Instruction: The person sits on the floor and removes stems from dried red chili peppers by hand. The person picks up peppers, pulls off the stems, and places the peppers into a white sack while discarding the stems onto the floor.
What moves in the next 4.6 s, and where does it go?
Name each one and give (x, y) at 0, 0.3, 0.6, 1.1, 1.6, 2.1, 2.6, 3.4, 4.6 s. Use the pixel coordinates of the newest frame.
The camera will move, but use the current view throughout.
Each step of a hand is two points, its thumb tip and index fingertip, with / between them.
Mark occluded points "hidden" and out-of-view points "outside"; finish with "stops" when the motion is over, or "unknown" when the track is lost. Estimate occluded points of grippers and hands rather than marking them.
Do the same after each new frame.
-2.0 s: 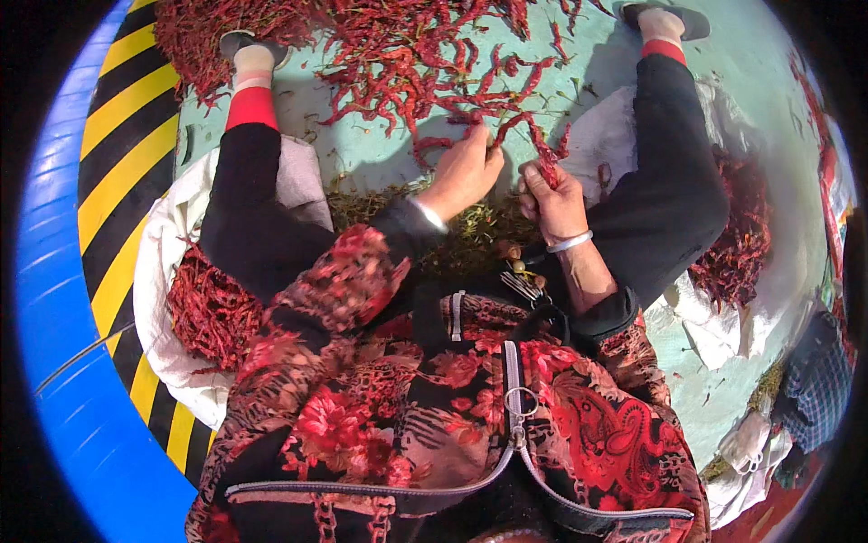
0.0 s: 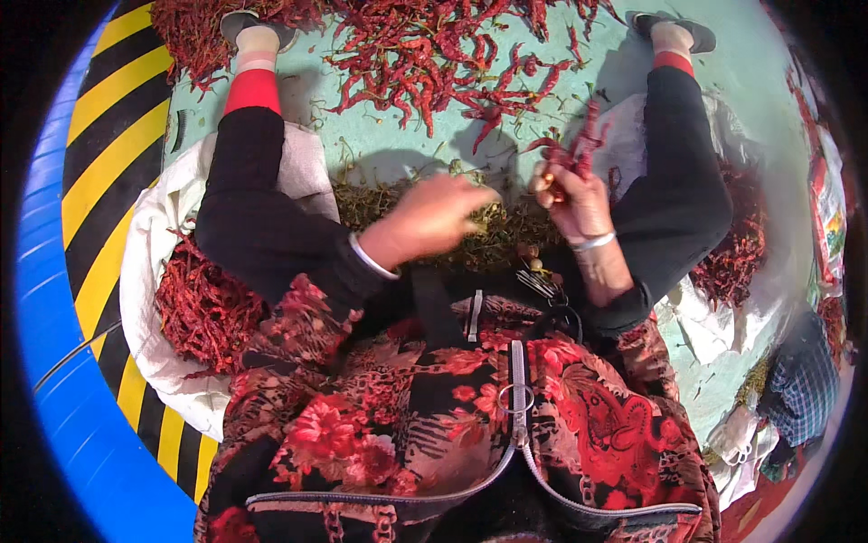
bunch of dried red chili peppers: (572, 152) (589, 157) (583, 159) (568, 149) (496, 158) (587, 139) (563, 137) (516, 137) (497, 170)
left hand: (475, 220)/(493, 196) (533, 119)/(523, 112) (500, 107)/(485, 102) (450, 84)/(444, 73) (483, 177)/(480, 172) (487, 138)/(493, 118) (477, 115)/(468, 104) (488, 163)/(488, 159) (506, 247)/(505, 245)
right hand: (554, 167)/(545, 160) (569, 161)/(563, 167) (558, 157)/(552, 163) (546, 150)/(538, 153) (484, 167)/(486, 158) (568, 140)/(562, 140) (534, 142)/(532, 144) (498, 148)/(492, 142) (492, 190)/(488, 166)

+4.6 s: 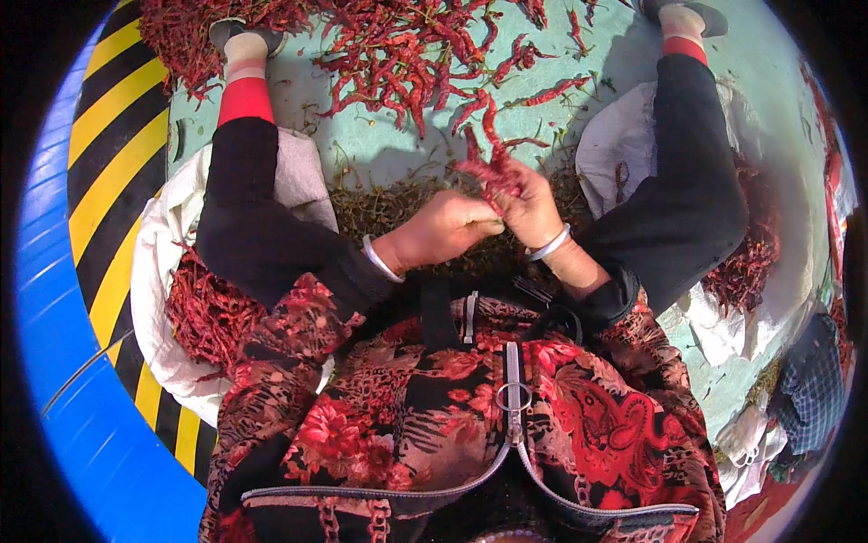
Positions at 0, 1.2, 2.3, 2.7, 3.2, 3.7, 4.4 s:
bunch of dried red chili peppers: (496, 168) (533, 144) (597, 143) (590, 131) (549, 122) (582, 114) (518, 148)
left hand: (504, 251)/(503, 249) (522, 265)/(534, 264) (520, 149)/(523, 125) (496, 77)/(487, 72) (506, 140)/(507, 126) (449, 119)/(456, 124) (487, 149)/(498, 148)
right hand: (491, 190)/(487, 165) (521, 163)/(518, 150) (568, 140)/(566, 138) (563, 133)/(562, 136) (524, 136)/(527, 122) (553, 125)/(552, 124) (496, 166)/(501, 139)

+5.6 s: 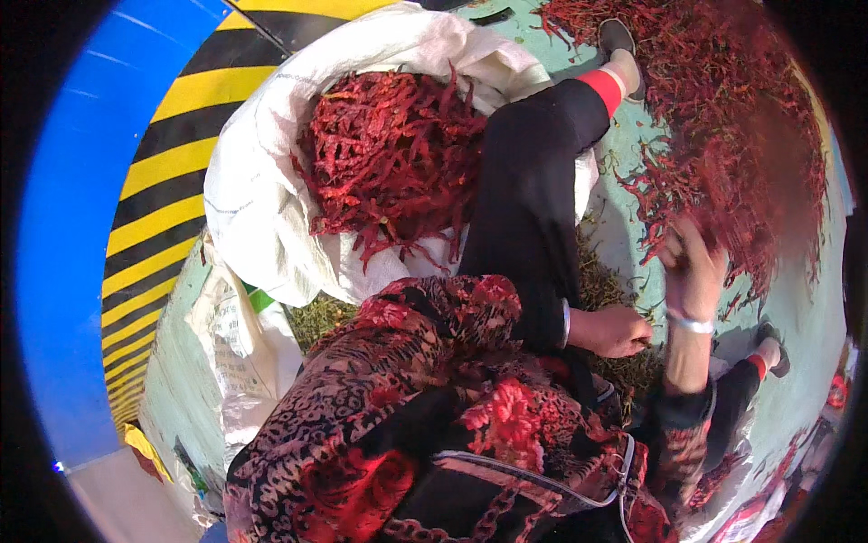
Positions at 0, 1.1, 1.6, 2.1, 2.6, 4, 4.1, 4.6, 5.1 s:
bunch of dried red chili peppers: hidden hidden (692, 309) (627, 344) (684, 347) (686, 331) (695, 333) (687, 334) (685, 339)
left hand: (643, 361)/(651, 350) (698, 272)/(698, 261) (681, 311)/(688, 307) (620, 343)/(613, 340) (643, 318)/(647, 311) (633, 397)/(633, 390) (665, 343)/(667, 342) (678, 270)/(675, 262) (682, 278)/(679, 268)
right hand: (680, 230)/(679, 216) (677, 330)/(674, 326) (684, 310)/(681, 303) (624, 354)/(622, 358) (677, 342)/(675, 342) (678, 320)/(672, 323) (691, 326)/(689, 324) (683, 322)/(679, 328) (682, 325)/(679, 330)

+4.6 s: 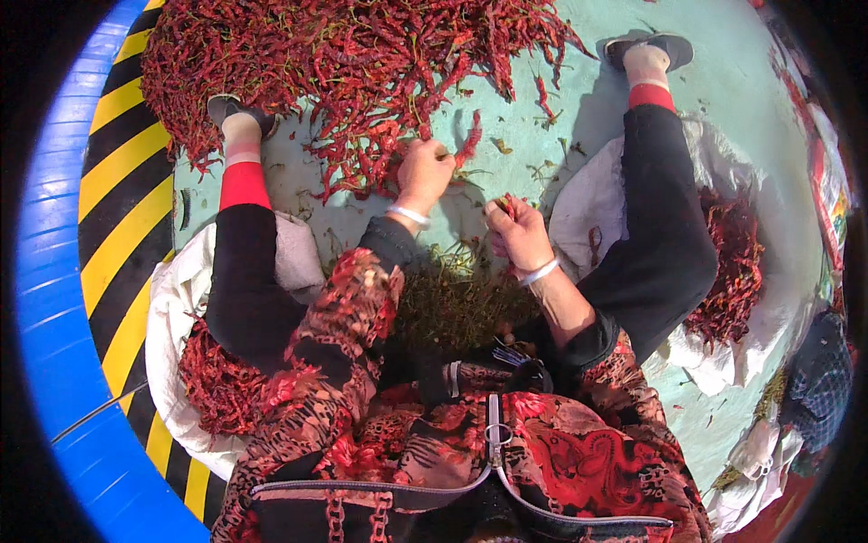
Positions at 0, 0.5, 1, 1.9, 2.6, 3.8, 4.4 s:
bunch of dried red chili peppers: (509, 208) (515, 211) (483, 193) (469, 226) (487, 209) (484, 217) (508, 192)
dried red chili pepper: (469, 141) (468, 145) (448, 189) hidden hidden hidden hidden
left hand: (453, 159)/(445, 157) (461, 161)/(448, 159) (466, 229)/(463, 230) (402, 191)/(403, 191) (496, 337)/(496, 335) (475, 276)/(470, 274) (409, 137)/(414, 127)
right hand: (489, 207)/(492, 216) (494, 208)/(497, 216) (469, 206)/(469, 201) (475, 239)/(470, 226) (471, 223)/(473, 221) (472, 229)/(474, 224) (489, 205)/(490, 203)

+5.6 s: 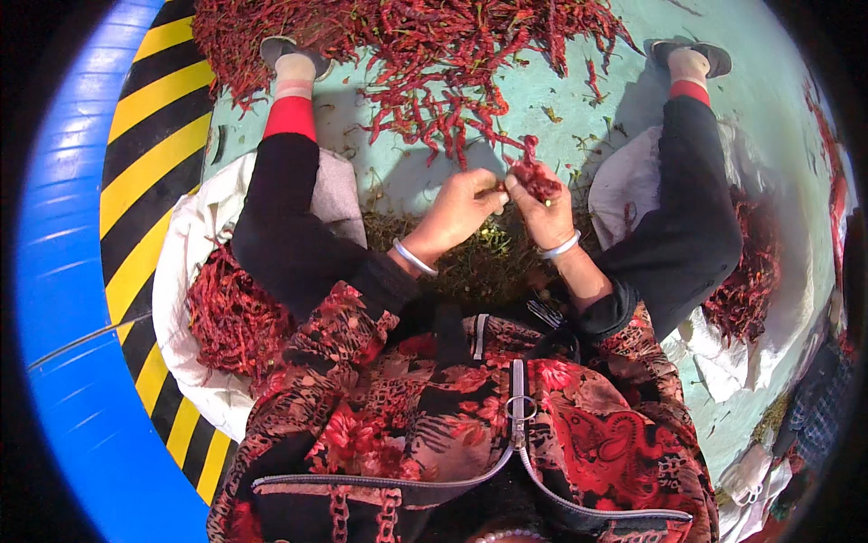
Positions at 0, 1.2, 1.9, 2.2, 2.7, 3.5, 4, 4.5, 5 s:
bunch of dried red chili peppers: (534, 175) (537, 170) (564, 151) (562, 163) (531, 180) (553, 151) (566, 150) (552, 153) (535, 162)
dried red chili pepper: (496, 136) (496, 136) (496, 136) (496, 136) (496, 136) (496, 136) (496, 136) (518, 171) (529, 198)
left hand: (504, 196)/(503, 189) (510, 202)/(505, 191) (484, 157)/(494, 163) (497, 170)/(506, 162) (515, 239)/(510, 240) (495, 126)/(493, 120) (513, 195)/(517, 187) (456, 88)/(448, 82) (515, 203)/(515, 202)
right hand: (507, 185)/(509, 174) (514, 185)/(517, 177) (544, 162)/(542, 158) (531, 167)/(532, 171) (522, 182)/(522, 177) (529, 159)/(531, 158) (550, 153)/(547, 158) (533, 159)/(533, 161) (521, 170)/(522, 167)

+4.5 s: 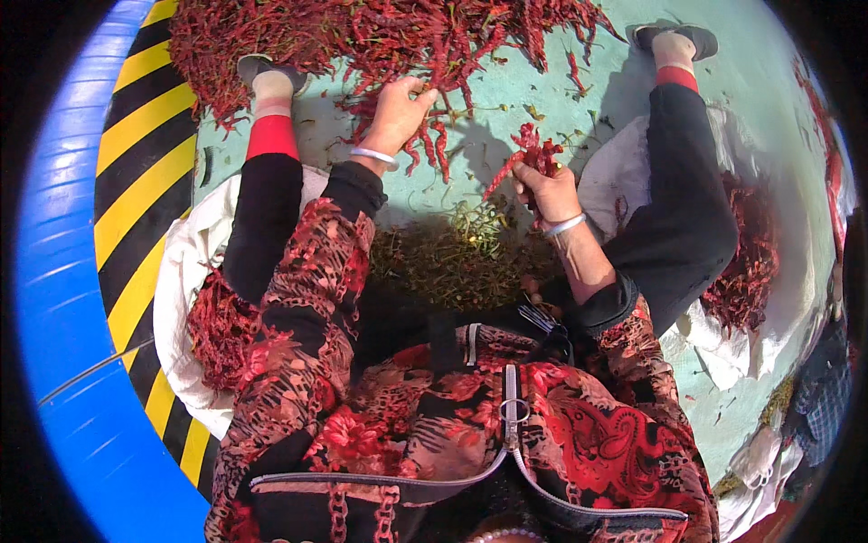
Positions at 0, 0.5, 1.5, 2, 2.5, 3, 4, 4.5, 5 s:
bunch of dried red chili peppers: (536, 155) (518, 165) hidden hidden hidden hidden hidden hidden hidden
bunch of dried red chili peppers: hidden hidden (438, 224) (541, 157) (499, 174) (543, 157) (511, 165) (509, 186) (501, 184)
dried red chili pepper: (500, 176) (514, 204) hidden hidden hidden hidden hidden hidden hidden
left hand: (434, 93)/(426, 88) (500, 210)/(499, 209) (428, 192)/(441, 200) (446, 167)/(434, 160) (490, 204)/(490, 198) (461, 175)/(446, 167) (526, 276)/(534, 257) (477, 200)/(479, 185) (490, 219)/(486, 218)
right hand: (517, 162)/(517, 164) (505, 174)/(506, 171) (460, 226)/(463, 208) (544, 166)/(538, 173) (481, 182)/(488, 196) (532, 163)/(531, 175) (498, 178)/(497, 180) (493, 195)/(491, 181) (484, 193)/(487, 191)

